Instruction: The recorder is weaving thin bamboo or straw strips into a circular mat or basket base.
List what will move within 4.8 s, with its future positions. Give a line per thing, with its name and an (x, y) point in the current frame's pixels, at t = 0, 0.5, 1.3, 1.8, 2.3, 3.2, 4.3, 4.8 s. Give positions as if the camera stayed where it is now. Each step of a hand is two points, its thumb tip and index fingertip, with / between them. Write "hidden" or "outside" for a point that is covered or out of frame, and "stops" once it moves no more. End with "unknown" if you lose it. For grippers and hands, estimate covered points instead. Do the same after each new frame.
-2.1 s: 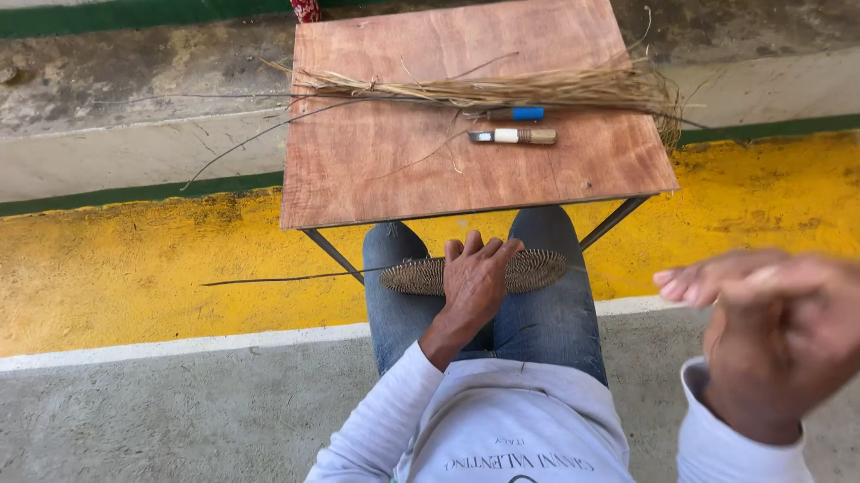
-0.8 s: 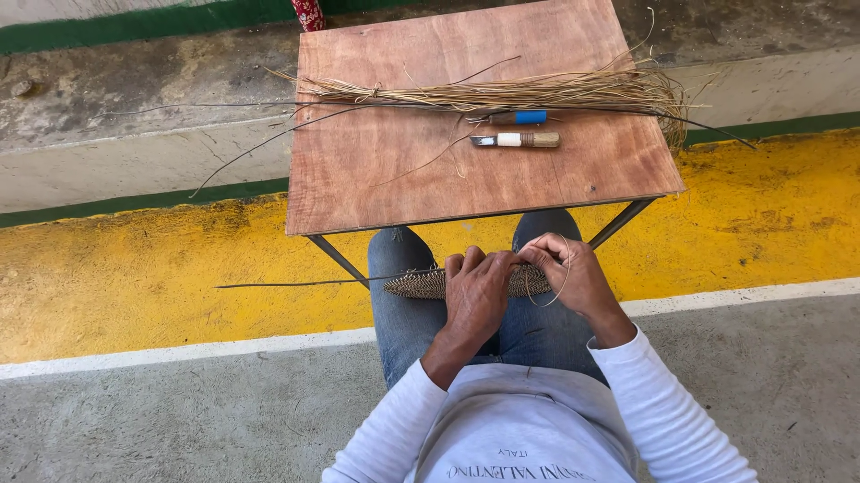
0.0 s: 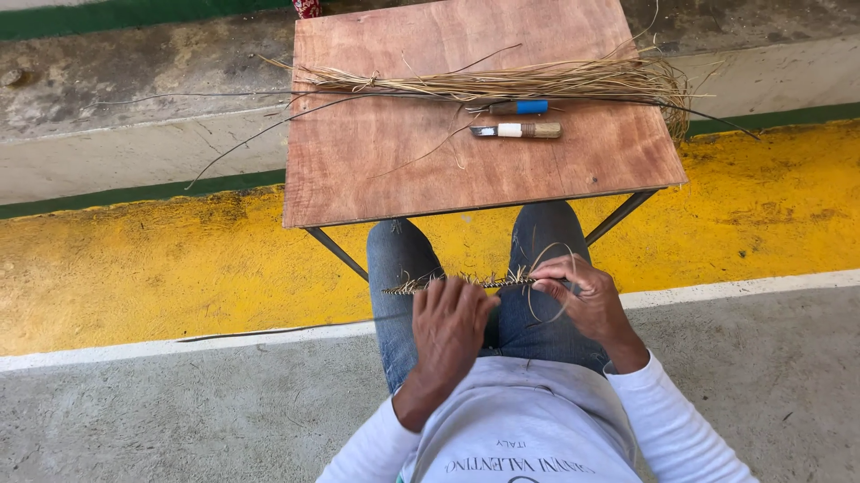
thin pale weaving strip: (554, 247) (564, 207) (545, 184) (516, 185) (540, 245) (532, 286) (542, 299) (554, 222)
left hand: (497, 301)/(481, 296) (502, 268)/(515, 252) (504, 268)/(527, 241) (507, 254)/(521, 234) (502, 261)/(522, 238) (503, 262)/(510, 252) stops
right hand: (536, 287)/(534, 275) (534, 267)/(532, 250) (521, 226)/(522, 222) (520, 251)/(523, 243) (613, 258)/(606, 258) (534, 228)/(529, 225) (524, 247)/(520, 243) (527, 248)/(521, 243)

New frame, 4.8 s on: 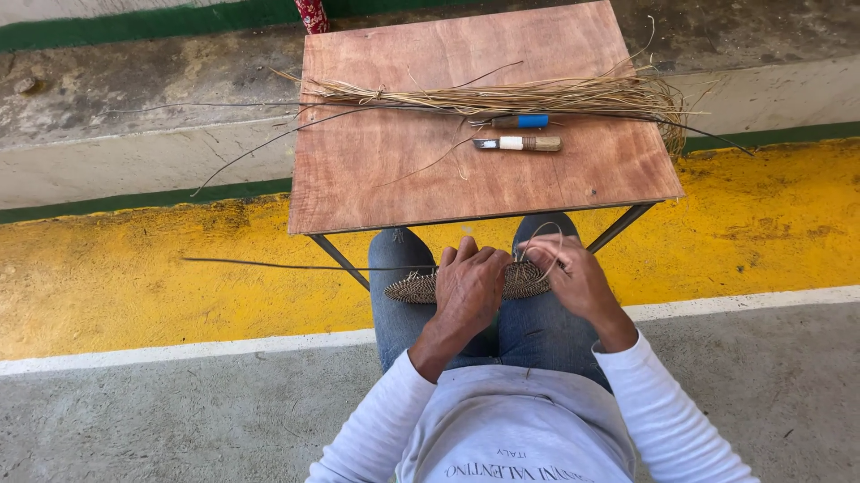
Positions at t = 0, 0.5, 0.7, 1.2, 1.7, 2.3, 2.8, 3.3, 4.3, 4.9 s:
thin pale weaving strip: (556, 231) (544, 217) (532, 211) (511, 223) (589, 282) (544, 287) (543, 295) (539, 294) (535, 263) (549, 258)
right hand: (530, 256)/(524, 251) (527, 251)/(528, 247) (520, 247)/(522, 241) (528, 271)/(526, 265) (667, 276)/(673, 283) (531, 245)/(529, 236) (528, 249)/(527, 244) (522, 255)/(523, 248) (520, 263)/(518, 265) (521, 268)/(520, 273)

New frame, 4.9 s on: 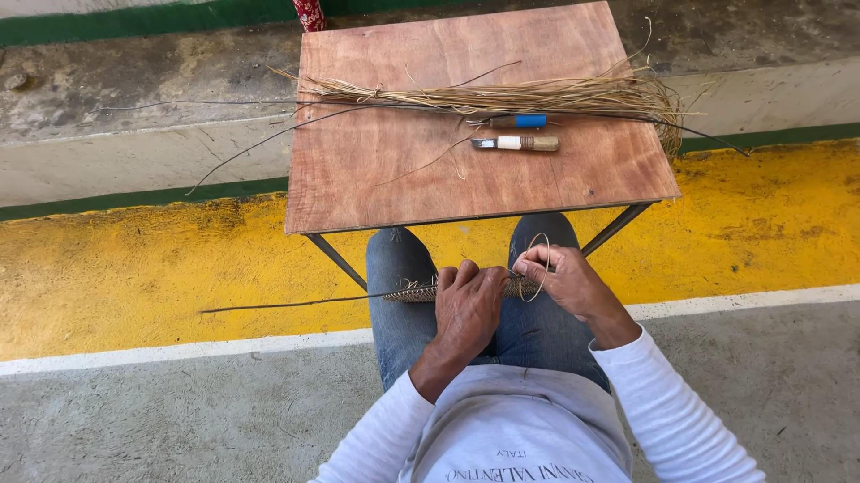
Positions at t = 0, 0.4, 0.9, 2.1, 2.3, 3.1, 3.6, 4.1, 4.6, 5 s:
thin pale weaving strip: (546, 258) (544, 257) (529, 230) (508, 285) (500, 325) (512, 333) (538, 364) (542, 327) stops
left hand: (509, 283)/(505, 279) (510, 284)/(506, 278) (501, 264)/(499, 262) (503, 268)/(495, 267) (499, 266)/(489, 265) (487, 314)/(485, 300) (482, 301)/(468, 293) (471, 289)/(466, 279) (471, 272)/(454, 266) (475, 276)/(445, 276)
right hand: (518, 268)/(517, 273) (516, 269)/(514, 273) (509, 287)/(511, 273) (494, 333)/(489, 331) (478, 417)/(469, 405) (522, 306)/(528, 293) (524, 294)/(527, 275) (527, 286)/(502, 272) (524, 279)/(489, 272) (522, 282)/(491, 272)

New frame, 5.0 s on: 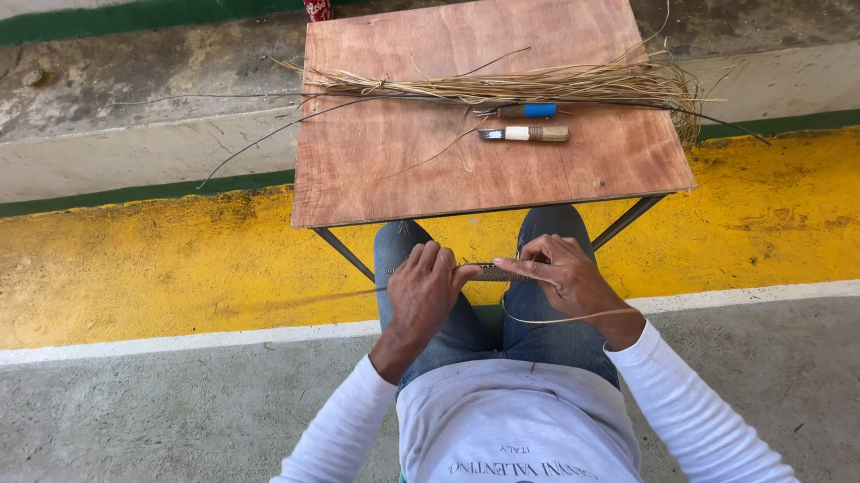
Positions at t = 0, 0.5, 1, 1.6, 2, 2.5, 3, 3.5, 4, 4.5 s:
thin pale weaving strip: (554, 321) (525, 299) (535, 208) (529, 237) (524, 271) (568, 227) (520, 276) (537, 266) (532, 245) (538, 256)
left hand: (479, 270)/(449, 269) (493, 269)/(489, 259) (501, 260)/(495, 257) (497, 266)/(495, 257) (497, 264)/(495, 255) (496, 257)/(491, 252) (498, 264)/(492, 259) (500, 270)/(494, 264) stops
right hand: (527, 275)/(496, 265) (530, 265)/(524, 235) (523, 252)/(523, 245) (579, 208)/(578, 195) (535, 248)/(531, 233) (581, 216)/(583, 214) (524, 232)/(524, 219) (524, 245)/(524, 239) (517, 257)/(517, 254) (519, 256)/(511, 256)

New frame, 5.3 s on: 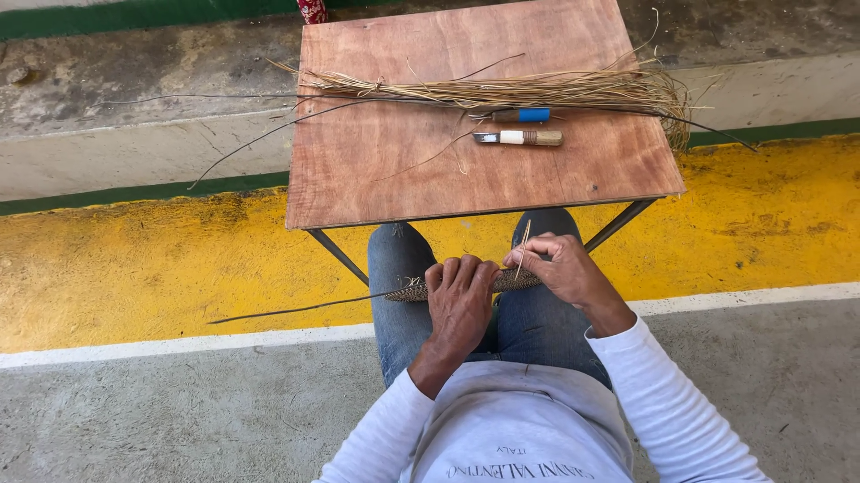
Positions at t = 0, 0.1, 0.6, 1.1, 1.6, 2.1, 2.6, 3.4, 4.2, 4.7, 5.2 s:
thin pale weaving strip: (524, 241) (523, 241) (514, 211) (511, 235) (518, 232) (504, 296) (513, 282) (529, 274) (516, 261) (510, 218) (505, 234)
left hand: (499, 276)/(494, 267) (498, 272)/(494, 264) (492, 253)/(487, 248) (496, 253)/(487, 251) (498, 256)/(491, 251) (496, 256)/(483, 256) (490, 270)/(486, 261) (490, 273)/(481, 266) (488, 270)/(487, 258) (490, 252)/(484, 248) (488, 253)/(482, 251)
right hand: (514, 256)/(510, 259) (513, 254)/(510, 251) (506, 255)/(506, 246) (502, 304)/(493, 297) (512, 278)/(508, 260) (472, 374)/(464, 357) (520, 239)/(518, 223) (516, 251)/(515, 246) (507, 255)/(505, 251) (500, 258)/(504, 248) (481, 320)/(487, 309)

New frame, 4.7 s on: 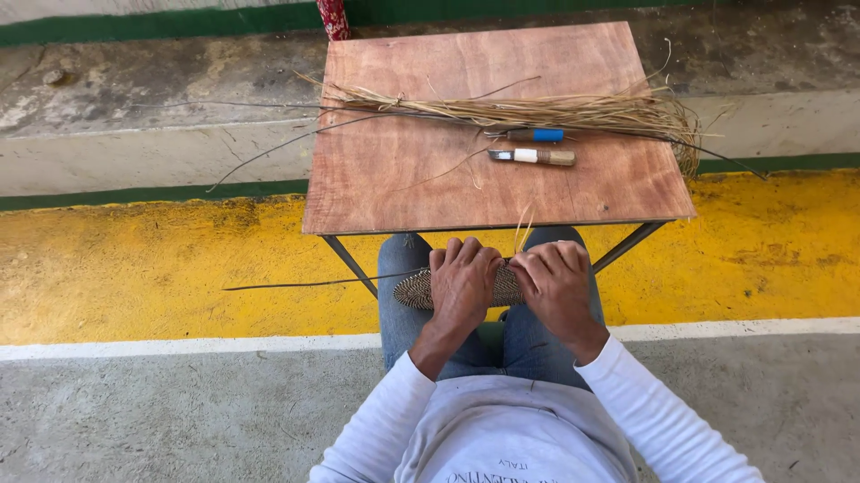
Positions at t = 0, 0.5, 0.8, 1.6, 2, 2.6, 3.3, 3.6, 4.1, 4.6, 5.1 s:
thin pale weaving strip: (523, 228) (518, 243) (518, 223) (517, 286) (530, 277) (524, 273) (528, 250) (521, 252) (518, 234) (512, 301) (510, 267)
left hand: (501, 261)/(496, 257) (500, 261)/(493, 259) (501, 262)/(495, 260) (501, 276)/(498, 269) (495, 279)/(491, 269) (494, 281)/(488, 273) (499, 285)/(484, 285) (492, 269)/(485, 263) (500, 264)/(490, 262) (501, 265)/(486, 264) (487, 273)/(488, 262)
right hand: (512, 266)/(515, 257) (490, 327)/(497, 316) (515, 274)/(511, 266) (517, 293)/(522, 280) (530, 249)/(525, 239) (519, 260)/(519, 247) (520, 276)/(520, 264) (521, 271)/(528, 253) (514, 275)/(511, 269) (504, 359)/(502, 351) (518, 245)/(515, 234)

